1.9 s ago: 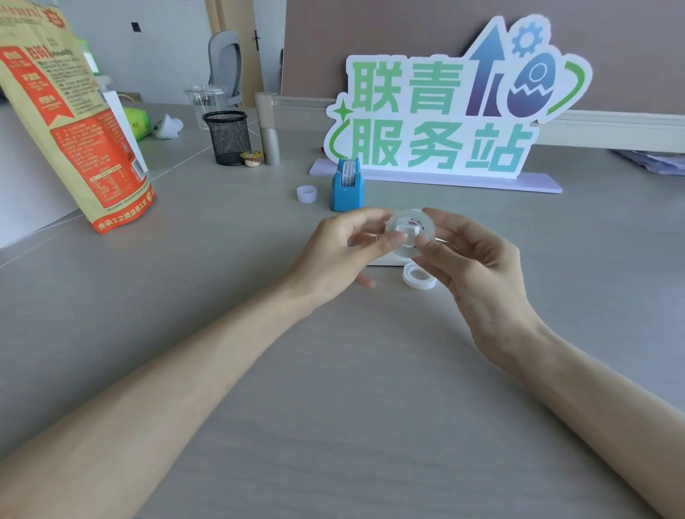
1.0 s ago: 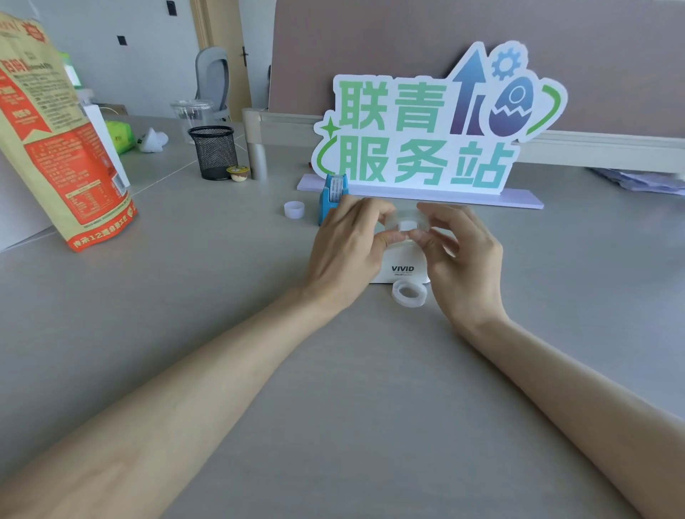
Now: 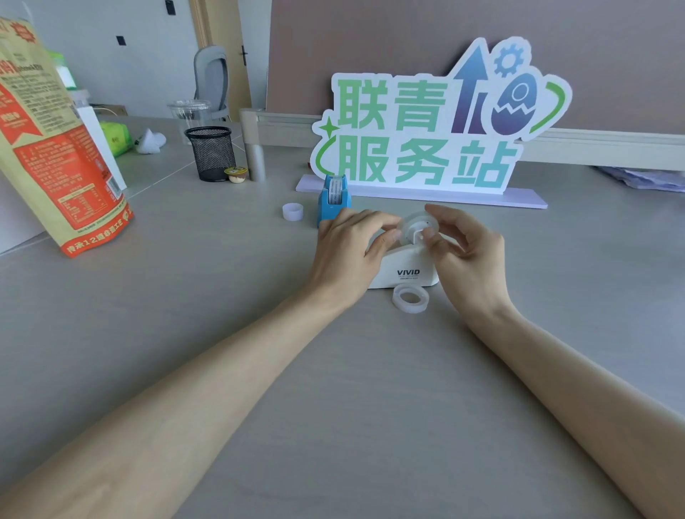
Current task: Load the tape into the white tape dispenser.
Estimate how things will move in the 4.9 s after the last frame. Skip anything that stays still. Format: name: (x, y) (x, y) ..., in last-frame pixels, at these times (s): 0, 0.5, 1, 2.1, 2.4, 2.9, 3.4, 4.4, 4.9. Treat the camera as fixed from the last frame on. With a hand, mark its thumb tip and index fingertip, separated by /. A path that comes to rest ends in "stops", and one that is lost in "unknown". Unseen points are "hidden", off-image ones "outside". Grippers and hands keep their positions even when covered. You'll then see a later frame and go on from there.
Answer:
clear tape roll with white hub: (416, 230) (409, 238) (406, 237) stops
left hand: (395, 229)/(398, 226) (389, 229)/(398, 225) (412, 250)/(399, 218) (373, 235)/(387, 225) (378, 239)/(389, 228) (386, 238)/(395, 221) (390, 236)/(408, 215) (396, 232)/(410, 222) (385, 236)/(398, 222)
right hand: (429, 231)/(426, 206) (435, 233)/(427, 208) (437, 240)/(417, 228) (419, 240)/(400, 217) (429, 239)/(412, 220) (431, 239)/(417, 217) (430, 239)/(424, 214) (441, 243)/(444, 225) (442, 248)/(428, 222)

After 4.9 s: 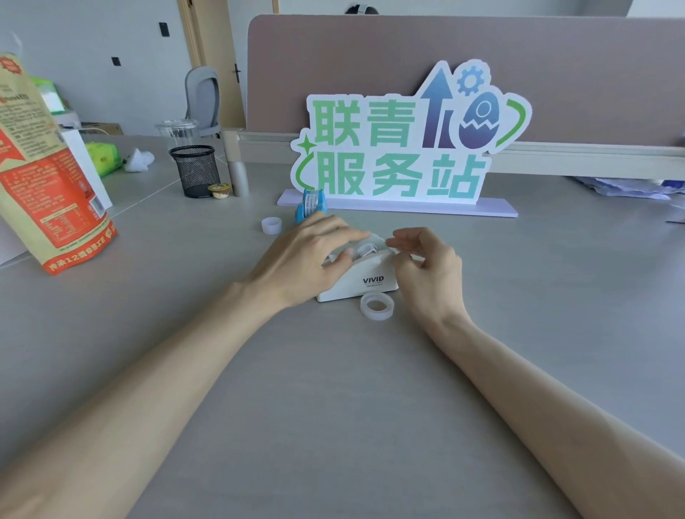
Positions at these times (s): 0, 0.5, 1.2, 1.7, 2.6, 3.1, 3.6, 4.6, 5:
clear tape roll with white hub: (369, 247) (371, 249) (371, 248) (369, 248) (368, 250) (368, 248) (374, 240) (377, 232) (378, 225)
left hand: (351, 247)/(364, 234) (363, 246)/(378, 231) (363, 246)/(375, 228) (357, 231)/(367, 233) (350, 244)/(343, 242) (356, 249)/(348, 248) (360, 231)/(351, 232) (359, 212)/(351, 215) (353, 221)/(346, 227)
right hand: (406, 257)/(393, 234) (407, 255)/(385, 239) (404, 251)/(383, 239) (405, 252)/(382, 237) (373, 249)/(367, 229) (382, 243)/(376, 231) (397, 233)/(386, 223) (405, 253)/(381, 222) (390, 231)/(383, 224)

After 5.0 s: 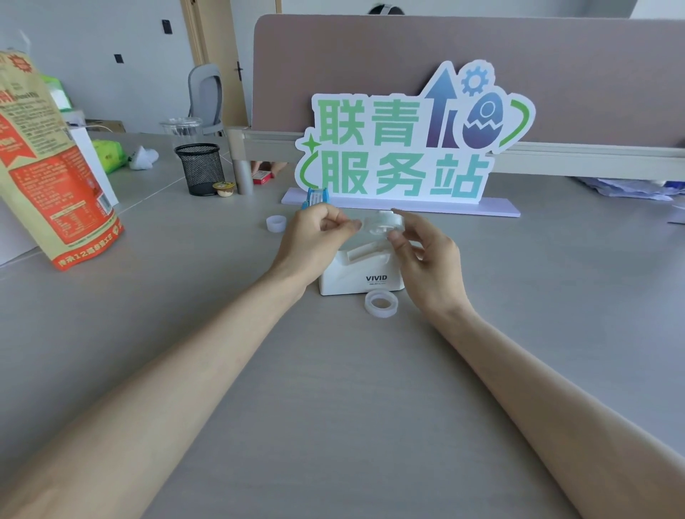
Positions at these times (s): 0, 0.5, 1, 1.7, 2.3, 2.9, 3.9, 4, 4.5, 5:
clear tape roll with white hub: (383, 224) (378, 236) (379, 243) (376, 250) (371, 252) (367, 253) (368, 241) (368, 237) (374, 205) (375, 208)
white tape dispenser: (362, 271) (362, 271) (362, 271) (362, 271) (362, 271) (362, 271) (371, 262) (368, 259) (373, 224) (375, 224)
left hand: (358, 219)/(351, 225) (354, 229)/(347, 236) (353, 235)/(348, 240) (357, 246)/(353, 248) (330, 228)/(328, 232) (297, 242)/(290, 250) (350, 273)/(358, 269) (351, 261)/(355, 269) (369, 238)/(362, 234) (344, 259)/(350, 255)
right hand: (395, 230)/(388, 222) (394, 232)/(384, 221) (396, 242)/(382, 223) (397, 247)/(381, 236) (368, 253)/(377, 226) (366, 255)/(369, 228) (375, 254)/(376, 237) (371, 253)/(372, 238) (376, 218)/(379, 226) (399, 262)/(391, 247)

